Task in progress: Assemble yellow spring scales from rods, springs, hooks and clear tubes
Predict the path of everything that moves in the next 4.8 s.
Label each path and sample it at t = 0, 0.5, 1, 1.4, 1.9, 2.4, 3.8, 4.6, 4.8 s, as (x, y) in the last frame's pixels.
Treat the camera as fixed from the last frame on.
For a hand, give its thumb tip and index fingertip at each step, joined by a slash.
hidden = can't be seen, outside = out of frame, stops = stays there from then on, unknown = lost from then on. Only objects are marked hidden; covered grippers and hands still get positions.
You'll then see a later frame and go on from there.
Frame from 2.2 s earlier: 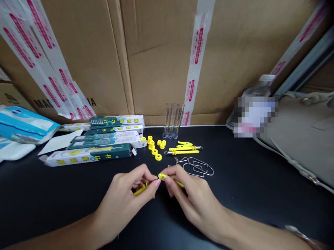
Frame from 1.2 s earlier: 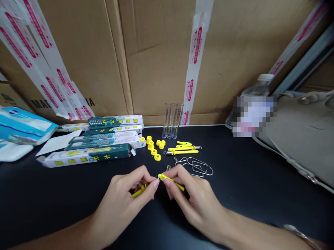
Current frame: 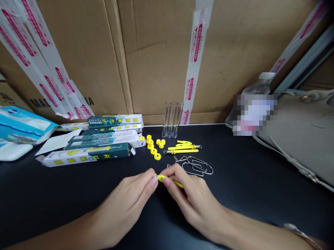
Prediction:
short yellow slotted rod: (170, 181) (170, 181) (169, 180) (170, 180) (170, 180) (169, 178) (165, 175) stops
left hand: (157, 177)/(149, 198) (157, 176)/(147, 195) (156, 172)/(148, 195) stops

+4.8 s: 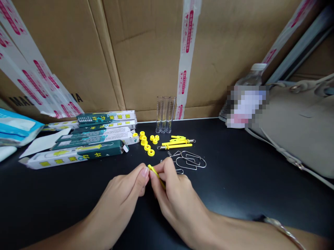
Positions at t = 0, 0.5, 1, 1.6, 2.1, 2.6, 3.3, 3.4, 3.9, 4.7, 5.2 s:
yellow plunger rod with spring, cap and hook: hidden hidden hidden hidden hidden hidden (139, 179) (136, 184) (124, 196) (121, 197) (121, 196)
short yellow slotted rod: (156, 174) (155, 173) (154, 175) (153, 172) (152, 174) (150, 173) (154, 170) (156, 171) (152, 168) (151, 170) (157, 171)
left hand: (147, 169)/(140, 192) (148, 169)/(143, 192) (148, 170)/(143, 193) (146, 168)/(137, 193) (145, 165)/(133, 193) (144, 165)/(136, 192) (142, 161)/(143, 184) (144, 163)/(143, 181) (148, 168)/(147, 179) (146, 166)/(142, 185) (145, 165)/(140, 183)
right hand: (153, 176)/(153, 179) (152, 176)/(152, 181) (152, 178)/(153, 186) (158, 182)/(153, 183) (161, 187)/(154, 184) (152, 178)/(150, 184) (152, 171)/(152, 181) (152, 169)/(153, 180) (155, 163)/(157, 181) (142, 171)/(148, 159) (147, 170)/(148, 164)

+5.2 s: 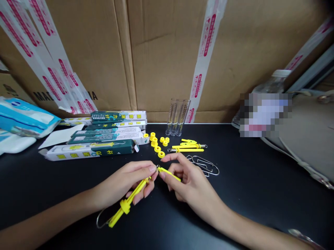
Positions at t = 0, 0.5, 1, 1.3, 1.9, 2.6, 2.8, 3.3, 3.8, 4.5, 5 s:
yellow plunger rod with spring, cap and hook: (134, 195) (131, 194) (136, 197) (139, 201) (143, 200) (134, 209) (158, 175) (161, 183) (162, 189) (160, 187) (162, 186)
short yellow slotted rod: (169, 174) (171, 165) (169, 159) (168, 161) (171, 158) (172, 159) (173, 166) (175, 167) (174, 170) stops
left hand: (158, 166)/(152, 183) (159, 167)/(152, 185) (161, 166)/(156, 181) (162, 170)/(160, 186) (167, 180)/(167, 186) (162, 170)/(157, 189) (160, 174)/(152, 195) (163, 187)/(156, 202) (161, 193)/(155, 203) (162, 189)/(157, 195) (158, 186)/(157, 194)
right hand: (159, 171)/(160, 165) (164, 166)/(161, 169) (168, 160)/(167, 156) (164, 163)/(165, 162) (168, 158)/(168, 158) (168, 159)/(170, 158) (167, 163)/(172, 168) (169, 167)/(172, 171) (166, 173)/(172, 178) (166, 170)/(172, 174) (165, 171)/(169, 175)

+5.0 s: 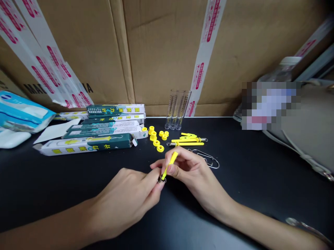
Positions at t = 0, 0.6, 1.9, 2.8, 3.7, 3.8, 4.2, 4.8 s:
yellow plunger rod with spring, cap and hook: (160, 180) (161, 181) (157, 172) (148, 160) (133, 196) (141, 198) (149, 191) (158, 172)
short yellow slotted rod: (170, 165) (168, 165) (168, 159) (155, 164) (165, 152) (167, 150) (175, 143) (189, 133)
left hand: (156, 180)/(156, 188) (155, 183)/(154, 192) (155, 169)/(149, 187) (147, 155)/(142, 175) (163, 170)/(169, 178) (164, 173)/(169, 178) (165, 177)/(170, 180) (161, 195)/(165, 174)
right hand: (163, 165)/(167, 169) (164, 169)/(170, 171) (165, 159)/(165, 160) (158, 171)/(163, 170) (168, 151)/(165, 139) (170, 148)/(165, 136) (179, 143)/(176, 134) (194, 131)/(195, 125)

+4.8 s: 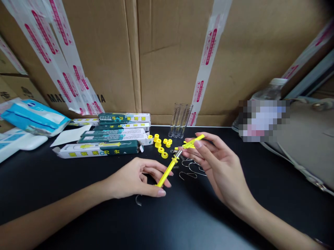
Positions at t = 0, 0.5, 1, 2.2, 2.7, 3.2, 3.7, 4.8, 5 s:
yellow plunger rod with spring, cap and hook: (165, 176) (164, 172) (163, 162) (156, 167) (164, 162) (165, 168) (169, 172) (169, 176) (170, 177)
short yellow slotted rod: (193, 142) (194, 142) (196, 142) (193, 144) (197, 141) (197, 145) (197, 147) (198, 151) (198, 151)
left hand: (168, 195)/(170, 178) (165, 180)/(168, 175) (160, 156)/(166, 168) (157, 159)/(162, 157) (164, 171)/(164, 160) (166, 176)/(165, 177) (166, 181)/(165, 183) (176, 118)/(174, 113) (175, 119)/(174, 115)
right hand: (197, 140)/(198, 135) (198, 140)/(198, 137) (198, 138)/(196, 134) (195, 142)/(191, 139) (200, 140)/(199, 138) (198, 142)/(195, 143) (199, 142)/(192, 142) (195, 147)/(190, 146) (195, 148)/(190, 148)

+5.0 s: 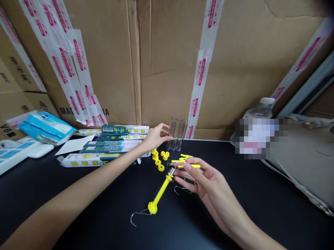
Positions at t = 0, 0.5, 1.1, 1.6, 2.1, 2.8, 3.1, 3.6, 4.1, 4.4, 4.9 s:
yellow plunger rod with spring, cap and hook: (162, 190) (165, 191) (172, 181) (178, 189) (197, 199) (203, 216) (207, 224) (199, 204) (196, 198) (195, 198) (193, 202)
short yellow slotted rod: (189, 166) (189, 163) (196, 157) (197, 157) (188, 161) (172, 175) (170, 176) (169, 170) (171, 167) (170, 166) (167, 172)
clear plastic tube: (171, 133) (154, 133) (150, 163) (150, 170) (147, 167) (141, 163) (141, 164) (137, 164) (135, 162) (135, 162) (130, 161)
left hand: (173, 132)/(172, 128) (158, 136)/(157, 131) (147, 172)/(151, 166) (149, 178)/(145, 169) (145, 170)/(136, 166) (135, 157)/(134, 160) (138, 159)/(134, 161) (138, 158)/(132, 162) (135, 154)/(130, 160) (135, 155)/(131, 158) (129, 153)/(127, 153)
right hand: (185, 163)/(183, 162) (189, 160)/(186, 158) (192, 156)/(193, 150) (194, 153)/(193, 150) (185, 159)/(178, 157) (169, 177)/(168, 175) (168, 177)/(166, 176) (174, 175)/(168, 169) (177, 171)/(171, 165) (176, 172)/(169, 164) (172, 176)/(166, 171)

